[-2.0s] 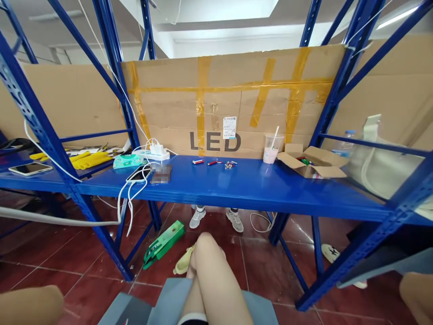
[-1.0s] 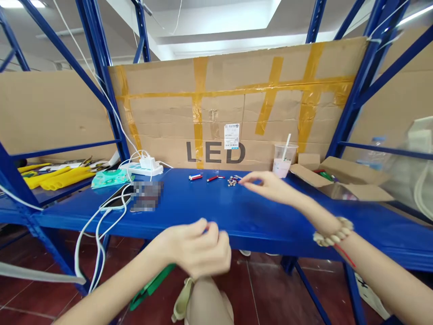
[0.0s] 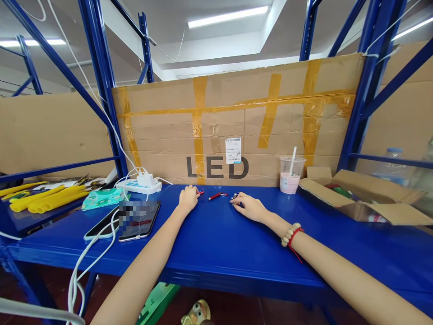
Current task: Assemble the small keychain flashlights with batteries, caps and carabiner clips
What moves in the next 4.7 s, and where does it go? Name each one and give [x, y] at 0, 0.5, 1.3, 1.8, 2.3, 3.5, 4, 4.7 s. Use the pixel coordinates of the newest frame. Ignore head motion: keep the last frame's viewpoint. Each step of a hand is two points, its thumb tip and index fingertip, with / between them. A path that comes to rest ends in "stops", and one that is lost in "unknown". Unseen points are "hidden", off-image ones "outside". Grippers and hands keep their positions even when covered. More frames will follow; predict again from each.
red keychain flashlight body: [199, 193] [222, 192] [222, 196] [227, 197] [227, 198] [221, 196] [224, 197] [225, 199]
left hand: [199, 193]/[198, 193] [224, 195]/[223, 194] [223, 199]/[224, 199] [228, 200]/[233, 195] [228, 202]/[232, 199] [223, 199]/[225, 196] [228, 202]/[228, 199] [229, 203]/[229, 201]
right hand: [236, 205]/[230, 203] [236, 206]/[230, 203] [235, 207]/[237, 208] [233, 193]/[231, 195] [230, 198]/[231, 201] [234, 205]/[235, 208] [232, 195]/[229, 195] [231, 198]/[230, 199]

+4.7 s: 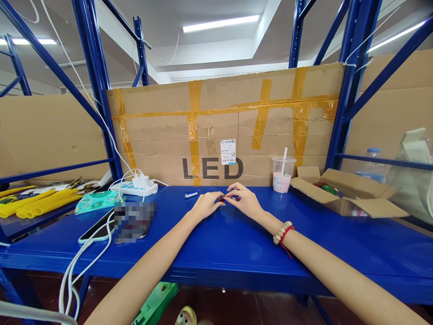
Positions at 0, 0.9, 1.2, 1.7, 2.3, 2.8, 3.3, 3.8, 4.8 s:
left hand: [225, 202]/[225, 200] [215, 200]/[220, 201] [217, 200]/[222, 201] [222, 202]/[223, 199] stops
right hand: [226, 197]/[225, 198] [233, 205]/[233, 203] [235, 205]/[232, 205] [233, 205]/[232, 206] [227, 193]/[225, 193] [234, 192]/[231, 188] [237, 198]/[231, 195] [241, 199]/[232, 196] [235, 201]/[232, 192]

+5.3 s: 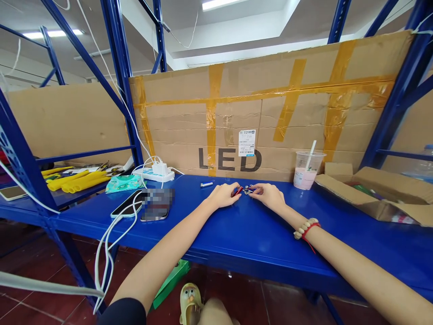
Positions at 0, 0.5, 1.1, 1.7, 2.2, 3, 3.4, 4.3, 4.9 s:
red keychain flashlight body: [237, 191] [235, 190] [237, 185] [237, 183] [237, 187] [246, 193] [244, 194] [244, 187] [242, 187]
left hand: [240, 195]/[239, 190] [239, 193]/[238, 189] [241, 189]/[240, 185] [239, 184]/[238, 187] [241, 185]/[238, 190] [246, 195]/[248, 195] [244, 195]/[246, 196] [243, 188]/[246, 185] [241, 189]/[243, 187]
right hand: [250, 194]/[250, 190] [249, 196]/[250, 196] [249, 195]/[249, 195] [255, 185]/[255, 188] [249, 182]/[247, 183] [249, 193]/[251, 194] [249, 192]/[250, 199] [248, 187]/[251, 192] [248, 188]/[248, 186]

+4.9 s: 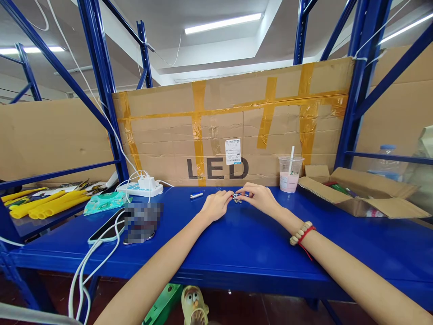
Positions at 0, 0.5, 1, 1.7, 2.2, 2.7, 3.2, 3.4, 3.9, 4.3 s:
left hand: [231, 198]/[233, 196] [232, 198]/[234, 195] [234, 200]/[237, 200] [234, 203]/[234, 204] [236, 206]/[237, 206] [235, 203]/[236, 205] [234, 203]/[237, 204] [233, 203]/[235, 204] [229, 200]/[232, 198] [230, 198]/[234, 195]
right hand: [237, 197]/[237, 195] [237, 194]/[238, 195] [239, 196]/[239, 198] [237, 199]/[239, 202] [237, 204]/[242, 209] [235, 200]/[240, 209] [234, 201]/[239, 208] [233, 201]/[238, 209] [230, 200]/[237, 207] [233, 197]/[235, 197]

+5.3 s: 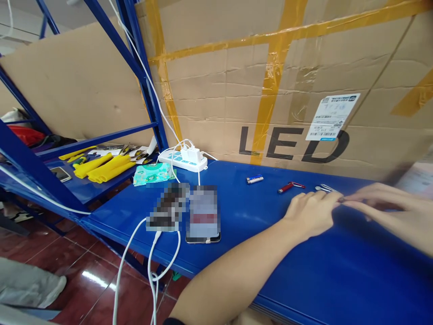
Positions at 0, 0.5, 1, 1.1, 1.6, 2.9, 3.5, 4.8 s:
red keychain flashlight body: [338, 200] [343, 200] [342, 201] [343, 201] [337, 200] [342, 217] [345, 218] [349, 221]
flashlight end cap with carabiner clip: [342, 200] [348, 200] [346, 200] [346, 200] [343, 200] [351, 220] [358, 221] [361, 223]
left hand: [334, 203]/[340, 199] [340, 206]/[344, 201] [340, 206]/[345, 202] [340, 206]/[345, 201] [339, 203]/[344, 201] [346, 221]/[344, 221] [352, 223]/[351, 220] [358, 225]/[355, 226]

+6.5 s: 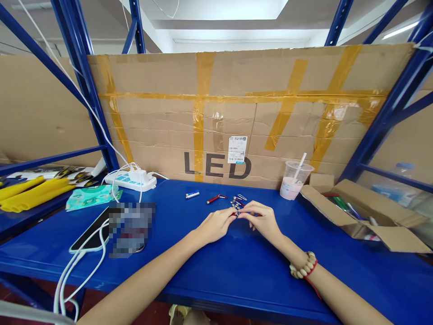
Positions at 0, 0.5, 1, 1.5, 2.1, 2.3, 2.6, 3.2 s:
red keychain flashlight body: [235, 214] [234, 216] [233, 217] [233, 218] [232, 219] [232, 218] [232, 213] [217, 204]
flashlight end cap with carabiner clip: [238, 214] [238, 216] [236, 217] [237, 218] [237, 219] [236, 217] [236, 212] [222, 199]
left hand: [235, 216]/[239, 218] [235, 218]/[240, 218] [235, 218]/[237, 221] [235, 219]/[239, 221] [234, 221]/[233, 224] [234, 219]/[236, 222] [232, 213]/[236, 217] [223, 200]/[227, 204]
right hand: [240, 215]/[238, 214] [237, 216]/[240, 218] [235, 217]/[239, 220] [236, 217]/[242, 223] [234, 215]/[242, 229] [234, 213]/[240, 228] [238, 208]/[239, 223] [243, 210]/[240, 205]

